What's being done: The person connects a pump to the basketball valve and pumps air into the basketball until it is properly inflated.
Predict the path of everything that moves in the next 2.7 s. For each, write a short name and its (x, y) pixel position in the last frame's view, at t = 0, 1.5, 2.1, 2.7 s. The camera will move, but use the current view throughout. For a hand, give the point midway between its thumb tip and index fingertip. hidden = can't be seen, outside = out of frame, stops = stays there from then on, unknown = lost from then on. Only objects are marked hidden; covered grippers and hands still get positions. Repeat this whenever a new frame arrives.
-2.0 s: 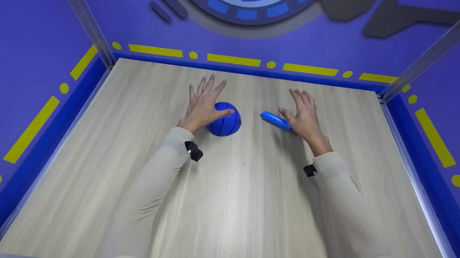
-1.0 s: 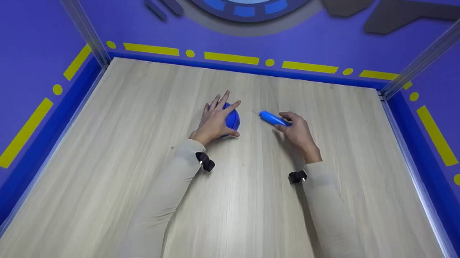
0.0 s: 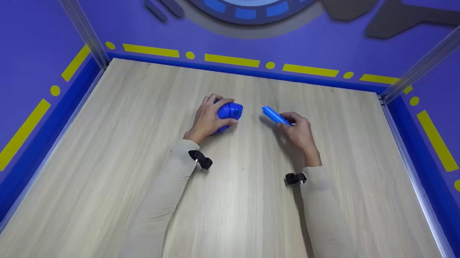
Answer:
blue hand pump with black plunger: (277, 117) (275, 104) (262, 110) (262, 113)
left hand: (238, 113) (226, 99) (226, 101) (230, 106)
right hand: (281, 123) (279, 110) (269, 116) (268, 119)

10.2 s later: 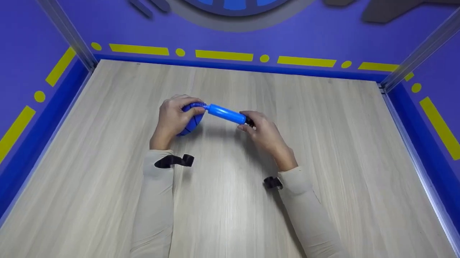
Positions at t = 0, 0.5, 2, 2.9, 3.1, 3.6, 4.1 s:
small blue basketball: (190, 119) (185, 121) (182, 121) (178, 120) (179, 120) (181, 121) (177, 119)
left hand: (206, 108) (201, 112) (244, 122) (240, 116) (241, 116) (244, 118) (238, 116)
right hand: (242, 123) (239, 127) (250, 121) (280, 115) (275, 115) (252, 117) (262, 115)

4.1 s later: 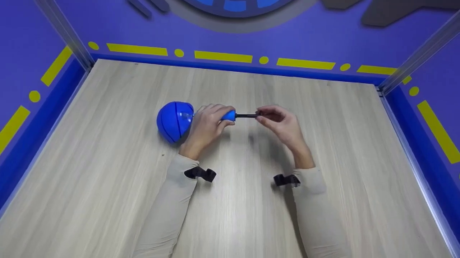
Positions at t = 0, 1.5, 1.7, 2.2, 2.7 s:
right hand: (261, 118) (268, 119) (275, 119) (261, 119) (249, 121)

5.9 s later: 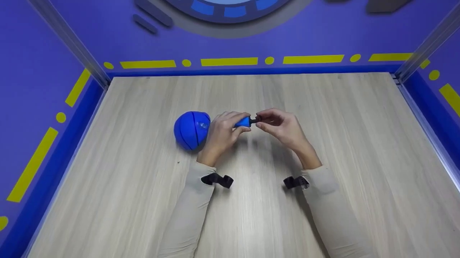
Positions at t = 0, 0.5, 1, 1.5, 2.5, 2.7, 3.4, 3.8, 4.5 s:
right hand: (260, 122) (288, 115) (268, 119) (261, 123) (271, 121) (262, 124) (289, 115) (268, 122) (289, 117)

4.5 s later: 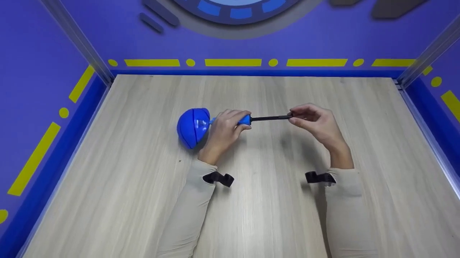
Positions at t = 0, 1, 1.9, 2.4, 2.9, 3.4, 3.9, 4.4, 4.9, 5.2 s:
right hand: (293, 118) (270, 122) (265, 122) (281, 119) (283, 119) (262, 122) (289, 115) (268, 120) (266, 123) (285, 118)

